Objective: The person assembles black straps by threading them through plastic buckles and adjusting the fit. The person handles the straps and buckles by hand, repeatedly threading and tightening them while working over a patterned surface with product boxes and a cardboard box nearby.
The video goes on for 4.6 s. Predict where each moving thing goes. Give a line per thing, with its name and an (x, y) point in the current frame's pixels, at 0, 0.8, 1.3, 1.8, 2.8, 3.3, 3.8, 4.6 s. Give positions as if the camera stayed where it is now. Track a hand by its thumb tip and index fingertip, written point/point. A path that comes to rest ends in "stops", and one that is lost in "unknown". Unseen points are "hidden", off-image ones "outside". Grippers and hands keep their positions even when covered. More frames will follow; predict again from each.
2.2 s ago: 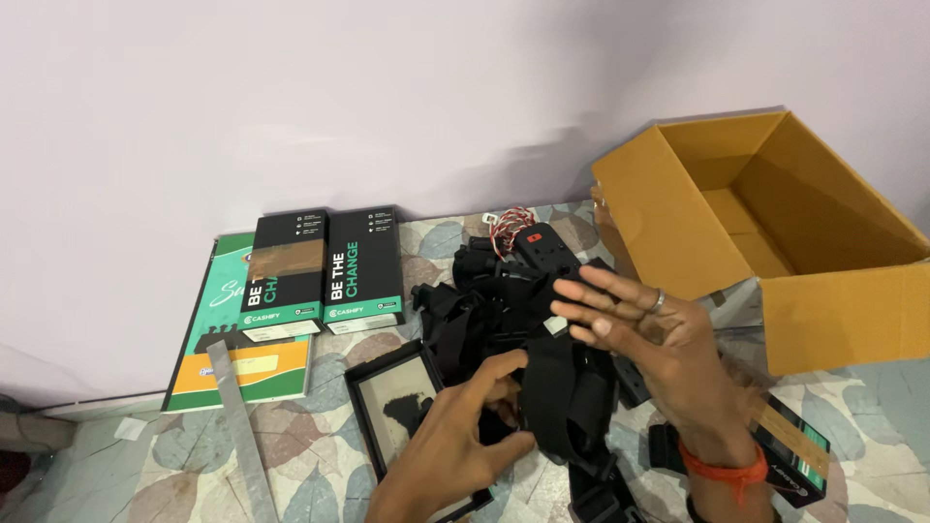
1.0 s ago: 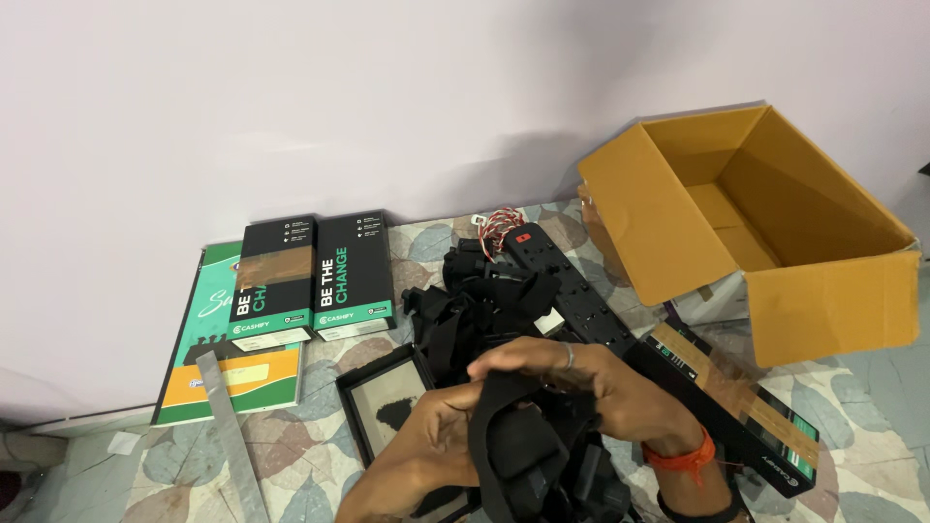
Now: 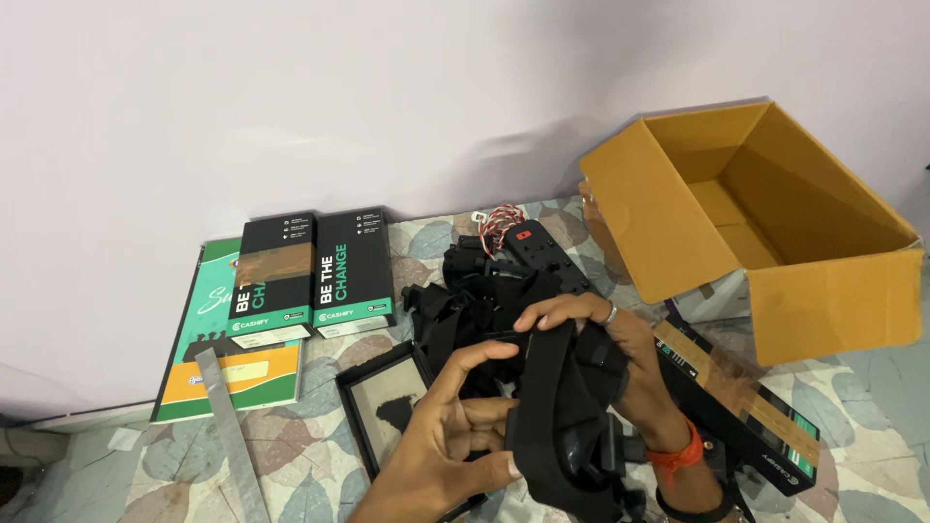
black head strap with plastic mount: (567, 414) (472, 333) (487, 338) (484, 343) (426, 323) (447, 336) (439, 340) (470, 333)
left hand: (524, 461)/(508, 356) (424, 343)/(431, 317) (472, 361)/(450, 316) (494, 364)/(465, 311) (386, 333)/(418, 329) (443, 343)/(416, 312) (432, 344)/(402, 302) (467, 362)/(445, 308)
right hand: (572, 323)/(544, 325) (508, 352)/(490, 361) (498, 348)/(482, 341) (498, 360)/(490, 372) (497, 356)/(491, 362) (489, 368)/(492, 388) (484, 388)/(485, 403) (522, 375)/(496, 348)

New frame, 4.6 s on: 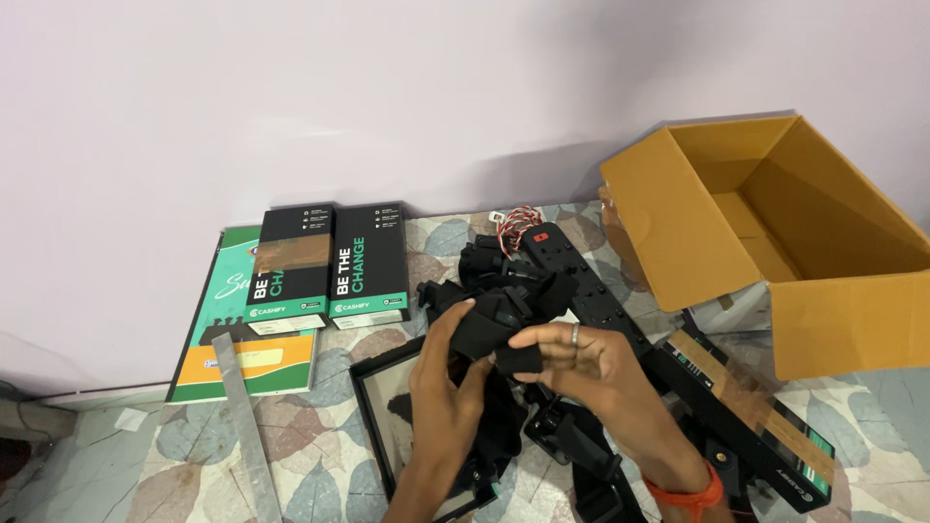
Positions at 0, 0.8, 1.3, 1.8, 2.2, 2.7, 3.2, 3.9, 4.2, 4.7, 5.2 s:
black head strap with plastic mount: (494, 330) (537, 360) (518, 354) (515, 356) (507, 359) (502, 364) (506, 383) (508, 387) (515, 385) (487, 379) (504, 390)
left hand: (489, 358)/(471, 303) (505, 390)/(529, 346) (552, 399)/(496, 291) (543, 397)/(518, 316) (535, 395)/(514, 321) (516, 385)/(508, 334) (506, 377)/(516, 356) (517, 383)/(519, 357) (532, 408)/(523, 359) (496, 383)/(495, 355) (517, 398)/(514, 366)
right hand: (545, 375)/(520, 346) (546, 385)/(534, 309) (527, 380)/(522, 321) (529, 384)/(518, 330) (528, 380)/(517, 337) (538, 368)/(519, 329) (550, 381)/(559, 358) (559, 383)/(565, 375) (566, 368)/(558, 365) (549, 380)/(541, 359) (554, 386)/(549, 369)

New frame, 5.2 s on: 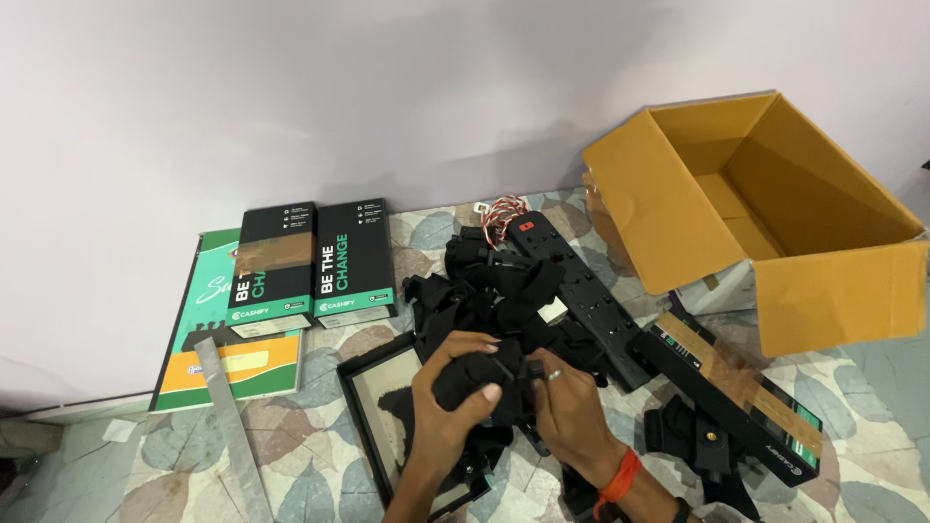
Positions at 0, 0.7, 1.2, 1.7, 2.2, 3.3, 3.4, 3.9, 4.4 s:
black head strap with plastic mount: (484, 384) (500, 390) (512, 398) (507, 394) (513, 399) (505, 387) (505, 388) (481, 375) (501, 385)
left hand: (495, 390)/(492, 358) (487, 355)/(507, 363) (503, 361)/(519, 376) (503, 374)/(513, 365) (519, 401)/(514, 386) (481, 376)/(472, 358) (478, 394)/(458, 339) (449, 371)/(459, 331) (486, 378)/(478, 346)
right hand: (535, 376)/(529, 360) (545, 392)/(554, 397) (563, 399)/(575, 404) (563, 389)/(548, 382) (574, 380)/(567, 404) (532, 412)/(536, 341) (543, 400)/(530, 344) (522, 396)/(529, 362) (504, 429)/(519, 351)

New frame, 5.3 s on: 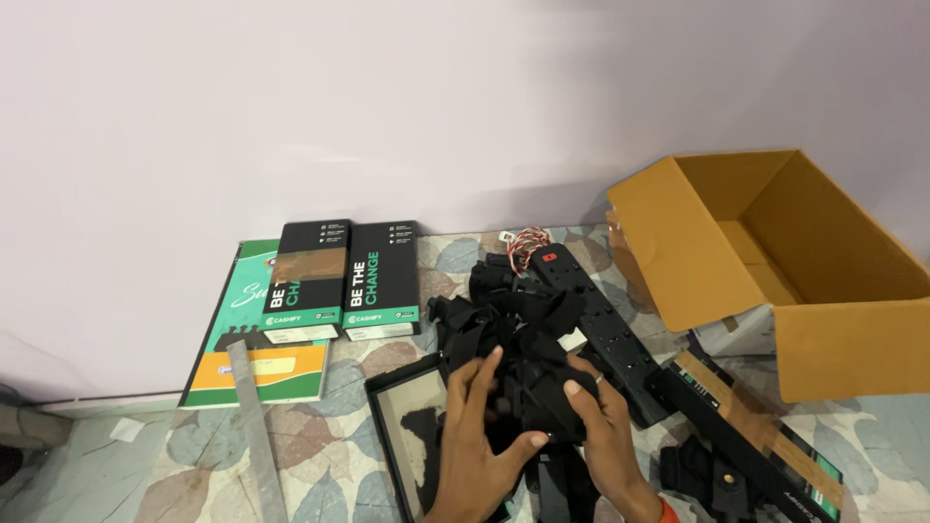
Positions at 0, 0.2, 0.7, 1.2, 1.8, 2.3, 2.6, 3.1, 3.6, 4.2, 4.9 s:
black head strap with plastic mount: (541, 395) (538, 411) (523, 419) (515, 430) (513, 433) (513, 429) (511, 431) (512, 435) (517, 438) stops
left hand: (552, 428)/(494, 348) (542, 440)/(514, 358) (510, 412)/(511, 381) (485, 400)/(502, 387) (517, 423)/(511, 397) (513, 424)/(502, 391) (528, 435)/(510, 399) (525, 432)/(512, 402) stops
right hand: (572, 383)/(560, 362) (561, 401)/(543, 377) (568, 421)/(541, 385) (543, 474)/(530, 419) (541, 459)/(574, 409) (529, 428)/(524, 384) (528, 439)/(529, 390) (534, 436)/(531, 391) (533, 434)/(530, 395) (538, 434)/(536, 395) (535, 418)/(533, 397)

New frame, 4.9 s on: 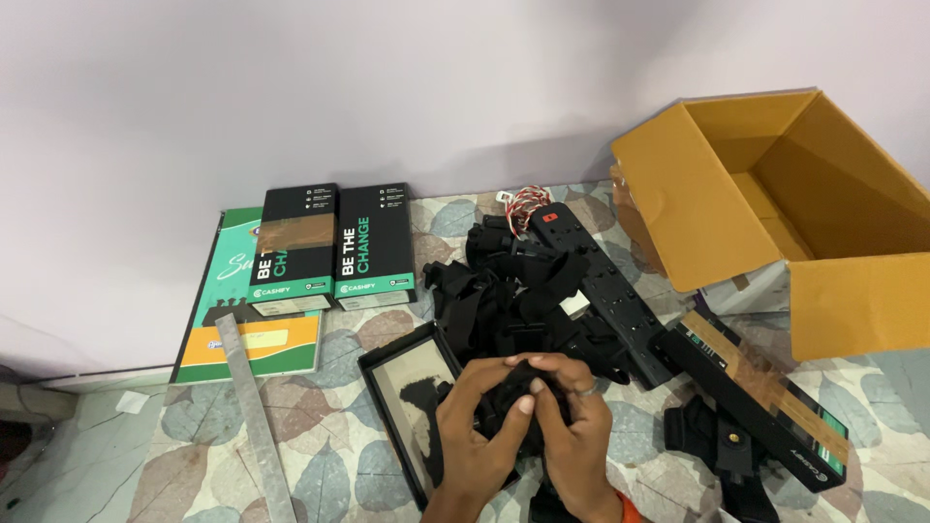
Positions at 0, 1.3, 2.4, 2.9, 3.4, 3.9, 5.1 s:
left hand: (529, 395)/(515, 369) (516, 383)/(511, 361) (508, 376)/(512, 352) (515, 374)/(521, 353) (524, 386)/(515, 354) (508, 379)/(499, 361) (512, 377)/(503, 358)
right hand: (533, 383)/(531, 362) (530, 370)/(530, 337) (527, 411)/(529, 408) (534, 393)/(533, 393) (549, 390)/(549, 375) (530, 407)/(531, 404) (553, 399)/(554, 400)

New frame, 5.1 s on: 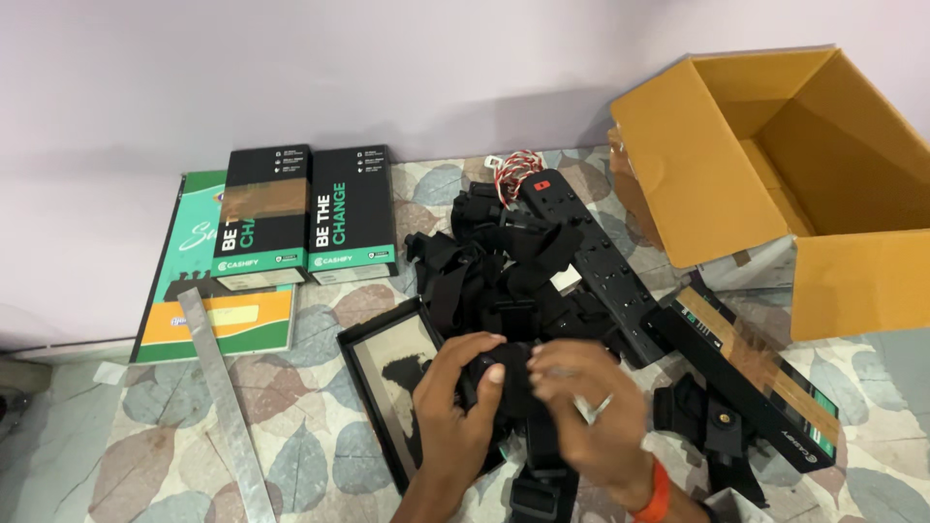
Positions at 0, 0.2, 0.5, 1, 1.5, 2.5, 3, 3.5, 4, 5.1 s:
black head strap with plastic mount: (506, 381) (501, 370) (512, 348) (540, 349) (519, 344) (525, 365) (515, 359) (509, 363) (505, 373) (505, 376)
left hand: (501, 363)/(492, 342) (501, 362)/(487, 338) (444, 356)/(463, 308) (549, 392)/(502, 305) (533, 381)/(478, 295) (550, 415)/(516, 328) (525, 394)/(498, 311) (498, 372)/(496, 319) (484, 389)/(505, 336) (489, 365)/(499, 340)
right hand: (545, 385)/(546, 386) (505, 399)/(523, 370) (507, 396)/(540, 332) (597, 353)/(567, 331) (553, 355)/(551, 330) (576, 347)/(560, 351) (566, 352)/(557, 366) (555, 372)/(562, 377) (532, 393)/(549, 347) (547, 389)/(552, 376)

